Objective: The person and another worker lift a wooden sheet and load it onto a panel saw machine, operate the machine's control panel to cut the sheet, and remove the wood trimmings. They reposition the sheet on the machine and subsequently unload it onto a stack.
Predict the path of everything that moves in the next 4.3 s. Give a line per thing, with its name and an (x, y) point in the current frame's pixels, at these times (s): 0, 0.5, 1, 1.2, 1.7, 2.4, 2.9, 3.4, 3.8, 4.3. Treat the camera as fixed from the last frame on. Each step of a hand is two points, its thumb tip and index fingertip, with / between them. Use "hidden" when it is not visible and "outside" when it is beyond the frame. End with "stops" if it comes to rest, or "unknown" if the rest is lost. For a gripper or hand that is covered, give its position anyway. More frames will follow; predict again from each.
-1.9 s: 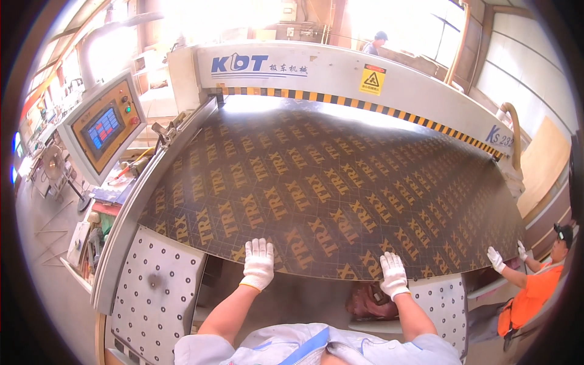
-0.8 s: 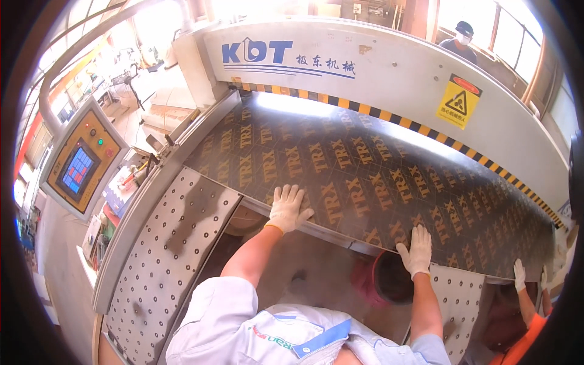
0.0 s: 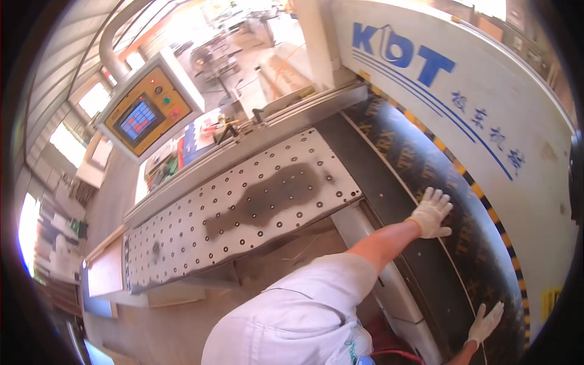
large dark plywood sheet with gold TRX print: (452, 201) (478, 179) hidden hidden hidden hidden hidden hidden hidden hidden
left hand: (449, 233)/(451, 203) (501, 205)/(496, 185) (494, 187)/(495, 181) (504, 199)/(504, 198) (498, 196)/(496, 193) (495, 242)/(492, 221) (357, 271)/(346, 249) (286, 143)/(277, 112) (273, 76)/(262, 61) (297, 118)/(287, 92)
right hand: (485, 306)/(501, 303) (527, 265)/(534, 268) (522, 261)/(523, 273) (530, 277)/(530, 291) (522, 257)/(525, 278) (522, 242)/(524, 263) (524, 242)/(528, 262) (507, 264)/(521, 267) (489, 310)/(509, 303) unknown

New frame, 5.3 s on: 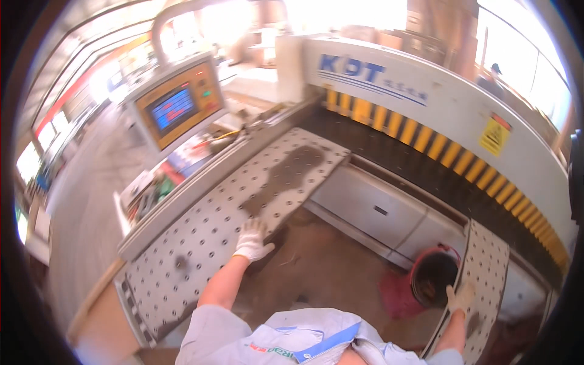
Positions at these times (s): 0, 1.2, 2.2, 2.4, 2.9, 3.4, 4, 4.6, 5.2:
left hand: (272, 246)/(263, 223) (261, 250)/(263, 227) (260, 249)/(263, 226) (260, 248)/(263, 226) (263, 249)/(263, 226) (258, 249)/(258, 226) (265, 249)/(265, 225) (269, 243)/(270, 220) (287, 227)/(291, 210)
right hand: (449, 290)/(470, 283) (433, 337)/(454, 334) unknown

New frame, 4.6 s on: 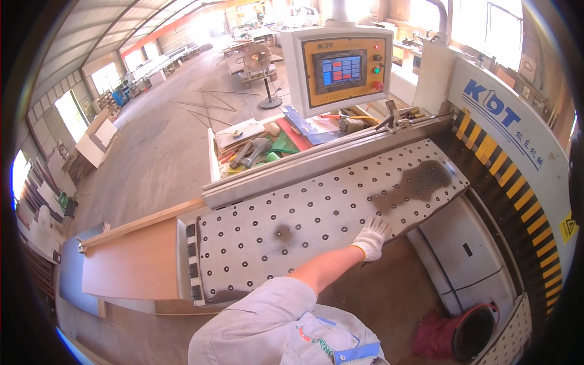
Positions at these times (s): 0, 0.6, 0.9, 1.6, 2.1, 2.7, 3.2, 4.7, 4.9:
left hand: (380, 247)/(389, 225) (402, 238)/(410, 223) (403, 228)/(414, 209) (420, 213)/(429, 194) (423, 208)/(431, 191) (422, 206)/(431, 191) (423, 206)/(432, 192) (504, 243)/(508, 236) (513, 246)/(518, 238)
right hand: outside outside outside (487, 348)/(493, 358) (494, 342)/(499, 353) (493, 343)/(499, 353) (493, 343)/(498, 353) (486, 338)/(498, 343) (486, 338)/(498, 343)

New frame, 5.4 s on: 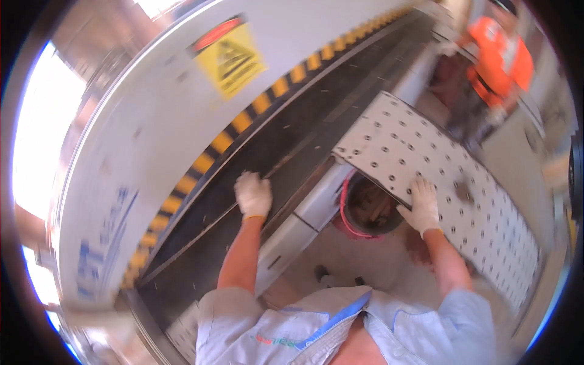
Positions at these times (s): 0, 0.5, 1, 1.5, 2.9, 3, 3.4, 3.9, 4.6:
large dark plywood sheet with gold TRX print: hidden hidden (333, 269) (333, 269) outside outside outside outside outside
long thin wood trimming strip: (272, 172) (333, 252) (336, 358) hidden hidden hidden hidden hidden hidden
left hand: (266, 180)/(259, 179) (354, 240)/(351, 234) outside unknown
right hand: (402, 208)/(415, 181) (404, 217)/(408, 191) (431, 299)/(437, 279) (441, 353)/(444, 337) (479, 355)/(473, 354) (480, 352)/(474, 350) (471, 351)/(467, 352) (470, 363)/(464, 363) (478, 354)/(472, 350)

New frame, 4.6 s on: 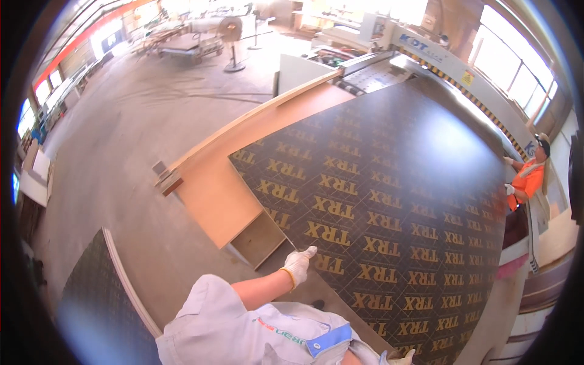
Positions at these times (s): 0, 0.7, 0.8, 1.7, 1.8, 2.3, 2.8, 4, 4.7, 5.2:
large dark plywood sheet with gold TRX print: (401, 196) (391, 184) (390, 178) (386, 187) (391, 189) (392, 182) (397, 182) (435, 167) stops
left hand: (314, 246)/(310, 251) (207, 150)/(213, 157) (205, 142)/(210, 150) (203, 168)/(210, 177) (208, 170)/(215, 179) (266, 223)/(238, 200) (271, 217)/(245, 195) (273, 238)/(283, 213) stops
right hand: (415, 348)/(403, 346) (422, 328)/(411, 322) (422, 328)/(410, 323) (425, 332)/(416, 329) (429, 335)/(420, 332) (431, 335)/(422, 332) (435, 336)/(425, 334) (425, 340)/(414, 342) (428, 341)/(418, 342) (429, 341)/(420, 342)

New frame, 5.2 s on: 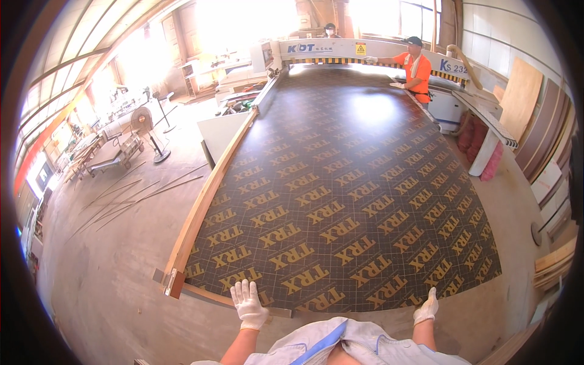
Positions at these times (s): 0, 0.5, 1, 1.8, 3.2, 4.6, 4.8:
large dark plywood sheet with gold TRX print: (345, 162) (345, 164) (345, 164) (347, 162) (347, 161) (358, 161) (352, 162)

